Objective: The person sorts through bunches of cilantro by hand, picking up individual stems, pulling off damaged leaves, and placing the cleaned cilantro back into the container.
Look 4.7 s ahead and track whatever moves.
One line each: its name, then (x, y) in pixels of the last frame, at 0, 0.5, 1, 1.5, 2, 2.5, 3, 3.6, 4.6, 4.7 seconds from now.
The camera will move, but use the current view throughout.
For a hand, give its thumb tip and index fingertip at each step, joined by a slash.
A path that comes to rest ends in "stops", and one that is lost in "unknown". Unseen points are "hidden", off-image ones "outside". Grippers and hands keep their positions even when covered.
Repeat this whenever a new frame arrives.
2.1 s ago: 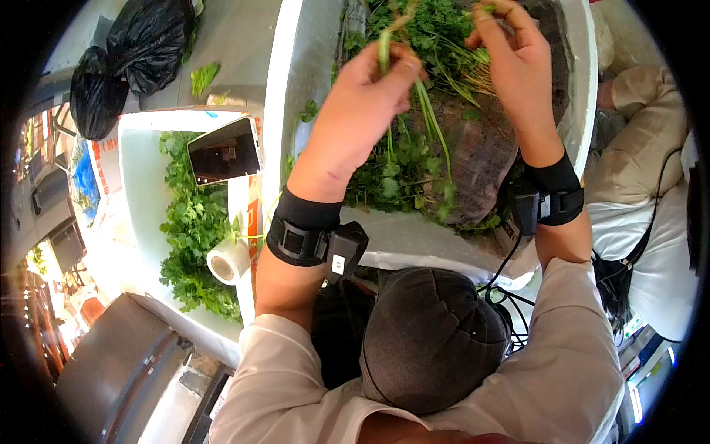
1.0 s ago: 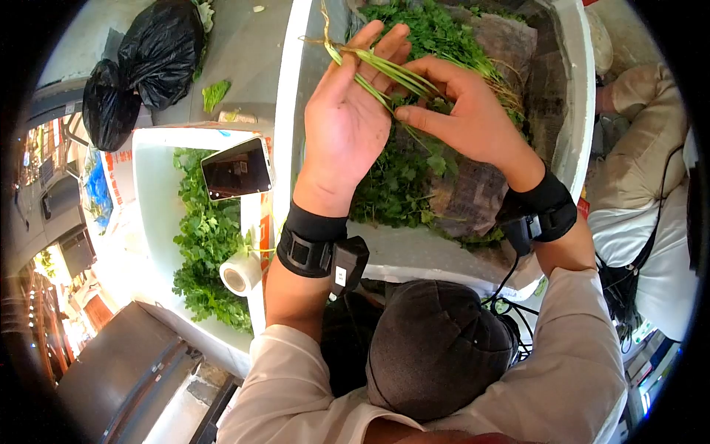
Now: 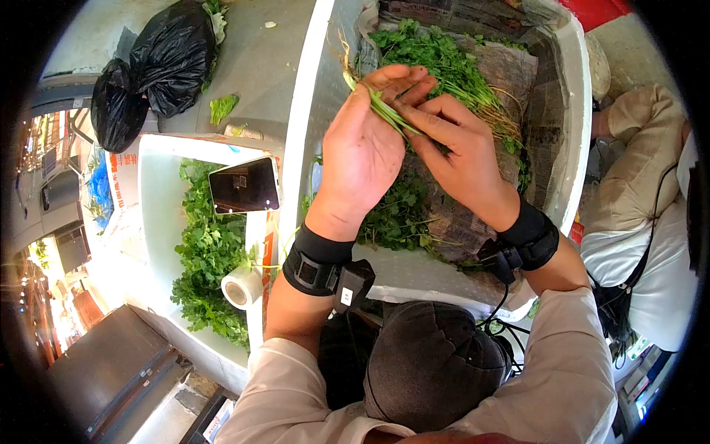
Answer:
bunch of cilantro with roots: (394, 119) (402, 117) (403, 115) (379, 129) (375, 148) (380, 149) (370, 147) (368, 150) (399, 152) (408, 149)
leafy cilantro stalk: hidden hidden hidden hidden hidden (442, 91) (470, 25) (457, 36) (421, 122) (425, 127)
left hand: (356, 77)/(403, 61) (364, 78)/(404, 55) (377, 79)/(419, 62) (330, 81)/(360, 75) (381, 90)/(373, 80) (386, 93)/(383, 83) (388, 92)/(386, 85) (393, 94)/(393, 84) (399, 95)/(397, 91) (408, 100)/(409, 95)
right hand: (416, 134)/(401, 102) (423, 128)/(416, 98) (421, 128)/(417, 99) (476, 72)/(474, 58) (465, 98)/(469, 86) (462, 102)/(459, 89) (491, 38)/(508, 22) (480, 41)/(501, 10) (442, 72)/(426, 49) (423, 105)/(409, 76)

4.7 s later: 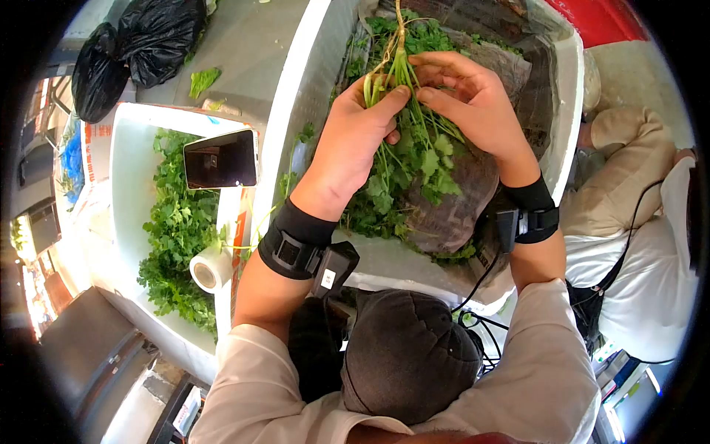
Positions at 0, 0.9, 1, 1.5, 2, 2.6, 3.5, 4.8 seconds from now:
bunch of cilantro with roots: (399, 133) (394, 131) (395, 132) (390, 130) (401, 131) (408, 133) (417, 133) (423, 142)
left hand: (407, 84)/(407, 79) (401, 82)/(400, 80) (399, 79)/(400, 78) (387, 82)/(401, 80) (403, 86)/(408, 87) (409, 83)/(414, 88) (418, 88)/(424, 91) (428, 99)/(429, 103)
right hand: (421, 91)/(410, 61) (425, 115)/(410, 80) (427, 118)/(408, 77) (436, 114)/(418, 95) (433, 108)/(422, 86) (434, 99)/(429, 81) (433, 86)/(429, 67) (439, 85)/(441, 70)

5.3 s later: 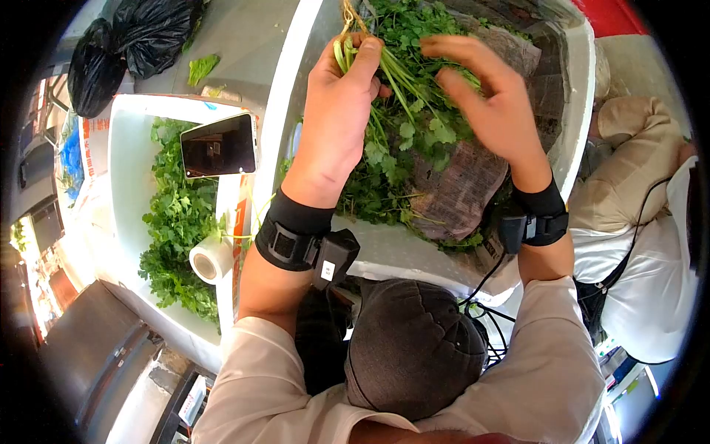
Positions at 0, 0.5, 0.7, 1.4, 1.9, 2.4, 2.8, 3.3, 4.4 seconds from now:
bunch of cilantro with roots: (394, 100) (389, 100) (391, 100) (389, 104) (400, 102) (404, 106) (429, 109) (416, 101) (362, 110)
left hand: (372, 40)/(380, 38) (368, 36)/(372, 41) (367, 31)/(374, 48) (377, 42)/(385, 51) (401, 47)/(411, 45) (410, 52)/(407, 52) (436, 86)/(423, 72) (408, 54)/(417, 56) (371, 46)/(386, 41)
right hand: (441, 73)/(431, 49) (437, 78)/(420, 55) (426, 93)/(410, 62) (417, 95)/(418, 80) (448, 63)/(452, 49) (429, 89)/(424, 69) (455, 71)/(451, 55) (490, 48)/(488, 29) (516, 54)/(524, 25)

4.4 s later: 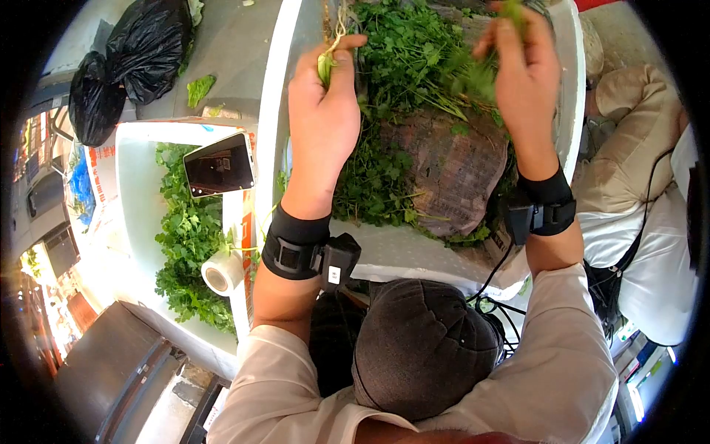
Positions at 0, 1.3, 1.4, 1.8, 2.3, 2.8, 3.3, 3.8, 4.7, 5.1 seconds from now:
bunch of cilantro with roots: (346, 117) (353, 92) (355, 94) (367, 93) (371, 101) (363, 104) (366, 96) (372, 109) (367, 113) (333, 113)
left hand: (345, 54)/(361, 47) (279, 45)/(314, 64) (285, 43)/(324, 65) (313, 38)/(349, 60) (335, 42)/(360, 55) (298, 37)/(329, 58) (318, 41)/(338, 48) (346, 42)/(367, 45) (357, 50)/(371, 60) (327, 45)/(337, 51)
right hand: (491, 38)/(494, 7) (407, 84)/(398, 61) (397, 100)/(389, 72) (402, 100)/(396, 80) (403, 80)/(390, 64) (399, 126)/(388, 117) (390, 124)/(394, 83) (401, 99)/(399, 82) (460, 105)/(476, 101) (468, 84)/(470, 72)

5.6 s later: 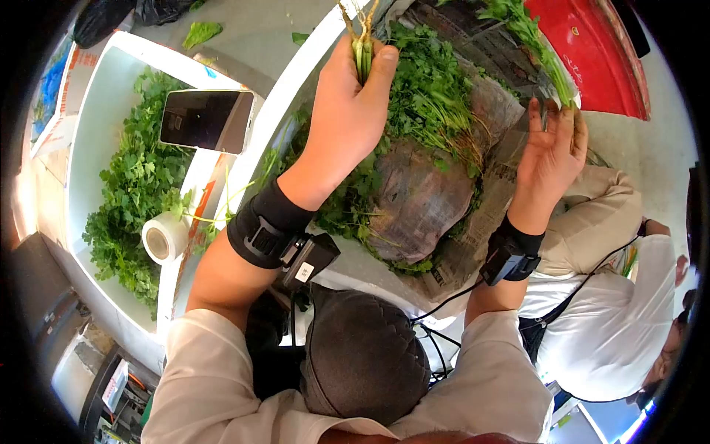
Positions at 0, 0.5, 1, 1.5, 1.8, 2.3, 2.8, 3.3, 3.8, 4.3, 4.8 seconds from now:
bunch of cilantro with roots: (357, 111) (381, 144) (385, 157) (388, 150) (400, 140) (402, 139) (407, 142) (398, 128) (398, 130) (409, 137) (420, 140)
long-rooted cilantro stalk: (541, 53) (442, 145) (440, 160) (443, 132) (444, 121) hidden hidden hidden hidden hidden hidden
left hand: (395, 51)/(385, 57) (438, 124)/(438, 115) (449, 137)/(444, 125) (440, 104)/(435, 103) (439, 107)/(434, 104) (447, 105)/(443, 100) (440, 119)/(434, 107) (414, 59)/(421, 61) (395, 47)/(407, 48) (426, 75)/(434, 77) (426, 67)/(445, 81)
right hand: (568, 111)/(571, 96) (468, 123)/(485, 69) (463, 137)/(505, 68) (449, 127)/(492, 79) (448, 120)/(457, 103) (454, 123)/(456, 109) (472, 116)/(474, 111) (463, 107)/(459, 84) (440, 125)/(419, 113) (428, 128)/(421, 113) (436, 117)/(419, 107)

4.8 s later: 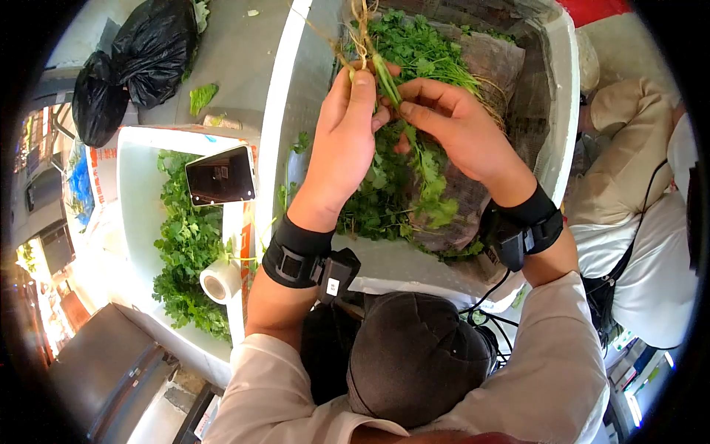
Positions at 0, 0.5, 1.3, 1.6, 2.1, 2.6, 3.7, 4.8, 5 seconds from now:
bunch of cilantro with roots: (394, 133) (389, 131) (375, 140) (372, 139) (364, 133) (368, 149) (368, 142) (371, 141) (373, 138)
thin cilantro stalk: hidden hidden hidden hidden (437, 41) (444, 86) (399, 103) (417, 111) (416, 113)
left hand: (360, 64)/(393, 65) (370, 77)/(381, 80) (356, 68)/(371, 82) (348, 67)/(364, 81) (347, 66)/(361, 78) (367, 69)/(373, 83) (373, 78)/(368, 64) (385, 81)/(390, 71) (378, 77)/(387, 65)
right hand: (402, 104)/(385, 101) (393, 116)/(394, 102) (484, 83)/(482, 75) (478, 77)/(479, 72) (498, 24)/(481, 18) (460, 42)/(445, 33) (413, 102)/(404, 81) (467, 40)/(468, 13) (440, 58)/(423, 44)

